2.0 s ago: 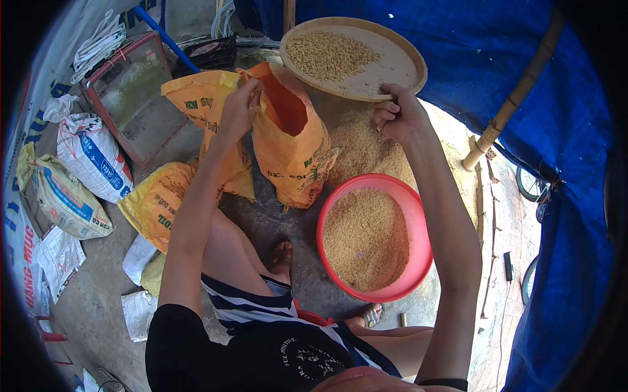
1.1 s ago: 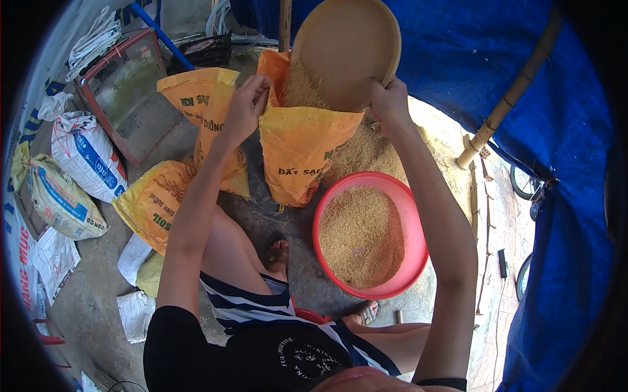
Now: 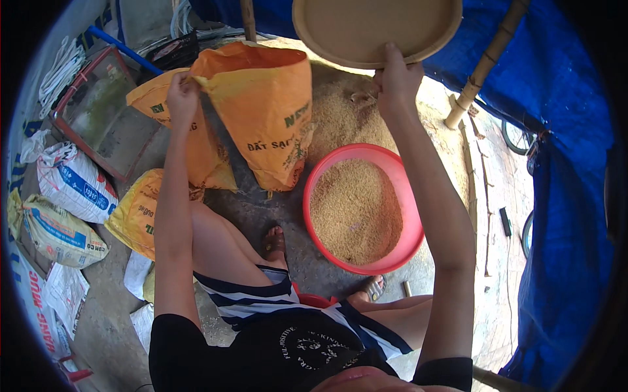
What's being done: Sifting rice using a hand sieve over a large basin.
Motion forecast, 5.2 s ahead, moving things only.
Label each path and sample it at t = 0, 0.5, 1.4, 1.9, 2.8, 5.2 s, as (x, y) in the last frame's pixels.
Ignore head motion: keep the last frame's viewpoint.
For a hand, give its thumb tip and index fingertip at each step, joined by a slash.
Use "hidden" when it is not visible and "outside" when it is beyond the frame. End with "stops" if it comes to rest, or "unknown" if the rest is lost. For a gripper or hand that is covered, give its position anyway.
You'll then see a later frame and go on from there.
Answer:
round tan hand sieve: (377, 22) (414, 173) (387, 219) (358, 226) (373, 209) (375, 195)
open orange sack with green lettering and tree print: (263, 113) (278, 119) stops
left hand: (195, 81)/(193, 74) (281, 77)/(282, 63) (316, 189)/(305, 171) (315, 189)/(304, 171) (325, 182)/(310, 169) (334, 176)/(334, 171)
right hand: (391, 47)/(392, 50) (430, 194)/(433, 192) (400, 240)/(397, 243) (376, 244)/(377, 250) (391, 239)/(390, 247) (400, 228)/(404, 228)

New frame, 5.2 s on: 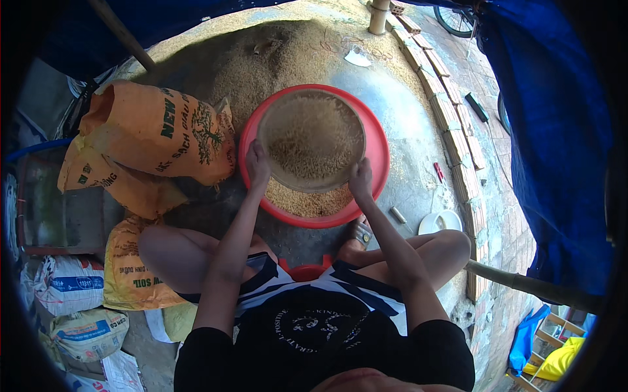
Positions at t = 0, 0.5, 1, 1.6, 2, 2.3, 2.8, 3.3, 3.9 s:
round tan hand sieve: (311, 140) (316, 126) (315, 133) (315, 145) (308, 170) (314, 157) (312, 134) (310, 126) (310, 129)
left hand: (258, 143)/(258, 138) (257, 137)/(262, 137) (262, 142)/(264, 142) (263, 147)/(263, 149) (262, 160)/(263, 165) (268, 150)/(269, 155) (255, 137)/(259, 137) stops
right hand: (356, 162)/(360, 159) (363, 159)/(365, 155) (360, 166)/(364, 164) (357, 171)/(360, 169) (341, 190)/(341, 196) (352, 175)/(351, 178) (354, 165)/(357, 164) stops

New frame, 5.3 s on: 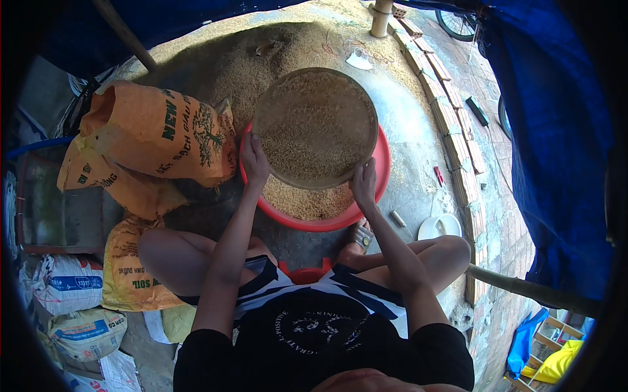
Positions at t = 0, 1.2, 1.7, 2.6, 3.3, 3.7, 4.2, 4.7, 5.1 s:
round tan hand sieve: (315, 128) (303, 154) (309, 129) (310, 163) (310, 167) (313, 131) (312, 140) (305, 163) (312, 165)
left hand: (257, 137)/(260, 136) (257, 146)/(261, 149) (249, 136)/(256, 142) (262, 155)/(263, 162) (263, 159)/(262, 166) (254, 138)/(258, 143) (261, 145)/(263, 151) (256, 153)/(256, 161) (267, 156)/(267, 161)
right hand: (361, 164)/(364, 162) (342, 179)/(337, 185) (352, 167)/(352, 168) (350, 179)/(352, 182) (348, 184)/(351, 187) (357, 168)/(358, 168) (354, 174)/(351, 177) (344, 184)/(342, 190) (350, 182)/(347, 195)

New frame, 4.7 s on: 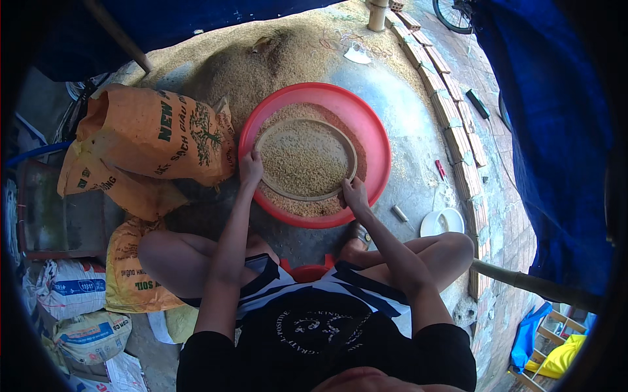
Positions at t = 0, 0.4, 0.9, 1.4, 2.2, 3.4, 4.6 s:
round tan hand sieve: (305, 160) (313, 161) (311, 141) (312, 125) (309, 157) (313, 125) (315, 140)
left hand: (256, 150)/(256, 159) (267, 154)/(267, 158) (257, 145)/(260, 147) (251, 137)/(257, 140) (261, 153)/(262, 155) (256, 138)/(260, 141) (265, 144)/(266, 149)
right hand: (345, 180)/(343, 187) (351, 178)/(348, 191) (351, 168)/(352, 167) (353, 165)/(356, 165) (351, 174)/(354, 175) (358, 159)/(360, 158) (357, 171)/(355, 175)

